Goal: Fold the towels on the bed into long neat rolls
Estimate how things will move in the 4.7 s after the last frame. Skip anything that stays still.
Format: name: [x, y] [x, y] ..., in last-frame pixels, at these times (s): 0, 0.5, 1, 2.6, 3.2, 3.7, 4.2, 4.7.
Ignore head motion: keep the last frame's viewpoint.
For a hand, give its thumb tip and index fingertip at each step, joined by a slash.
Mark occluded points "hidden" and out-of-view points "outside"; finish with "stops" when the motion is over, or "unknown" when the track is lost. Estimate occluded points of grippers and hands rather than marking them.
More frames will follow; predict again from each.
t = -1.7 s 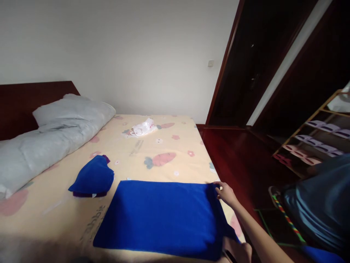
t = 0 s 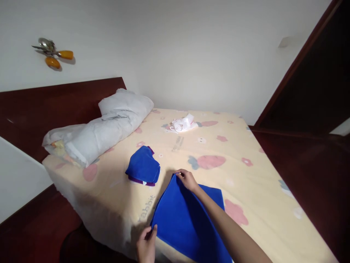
blue towel: [187, 221] [188, 221] [190, 223] outside [231, 222] [233, 238] [233, 237] [234, 226]
left hand: [155, 225]/[154, 228] [155, 229]/[156, 232] [156, 232]/[157, 233] [207, 210]/[199, 200] [198, 228]/[194, 236] [197, 246]/[191, 245] [197, 261]/[195, 244] [197, 244]/[193, 234]
right hand: [177, 173]/[174, 173] [181, 188]/[178, 188] [193, 200]/[189, 201] outside outside unknown

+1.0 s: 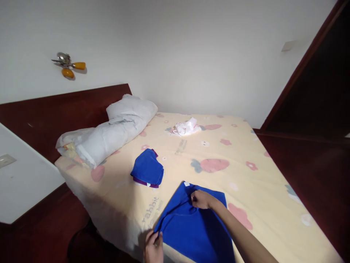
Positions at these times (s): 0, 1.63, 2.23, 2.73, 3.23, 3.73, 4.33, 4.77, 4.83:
blue towel: [192, 225] outside [234, 226] [236, 241] [236, 240] [237, 229] [235, 232] [233, 229] [233, 230]
left hand: [160, 232]/[160, 234] [207, 208]/[201, 200] [201, 230]/[197, 238] [200, 247]/[193, 247] [199, 262]/[198, 246] [199, 245]/[196, 235] [198, 242]/[194, 240] [193, 238]/[194, 238] [193, 237]/[194, 237]
right hand: [196, 202]/[192, 203] outside outside unknown

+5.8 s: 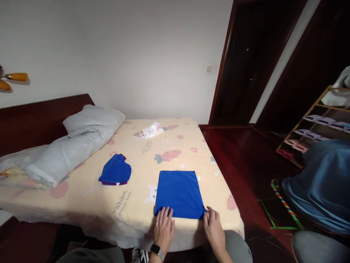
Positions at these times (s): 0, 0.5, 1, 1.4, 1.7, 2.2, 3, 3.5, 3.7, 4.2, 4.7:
blue towel: [179, 193] [179, 192] [179, 193] [178, 191] [178, 191] [179, 192] [178, 189] [178, 198] [178, 198] stops
left hand: [171, 220]/[172, 209] [177, 223]/[176, 208] [169, 222]/[166, 207] [163, 218]/[167, 207] [161, 218]/[166, 206] [155, 213]/[161, 208] [154, 206]/[156, 202] [152, 212]/[155, 207] [155, 214]/[155, 209] [152, 214]/[155, 209] [173, 230]/[179, 216]
right hand: [205, 212]/[205, 208] [185, 223]/[182, 210] [191, 217]/[190, 204] [196, 219]/[192, 206] [202, 220]/[195, 210] [203, 213]/[199, 206] [204, 207]/[202, 205] [205, 216]/[204, 215] [203, 214]/[202, 215] [204, 220]/[203, 218] [194, 233]/[186, 219]

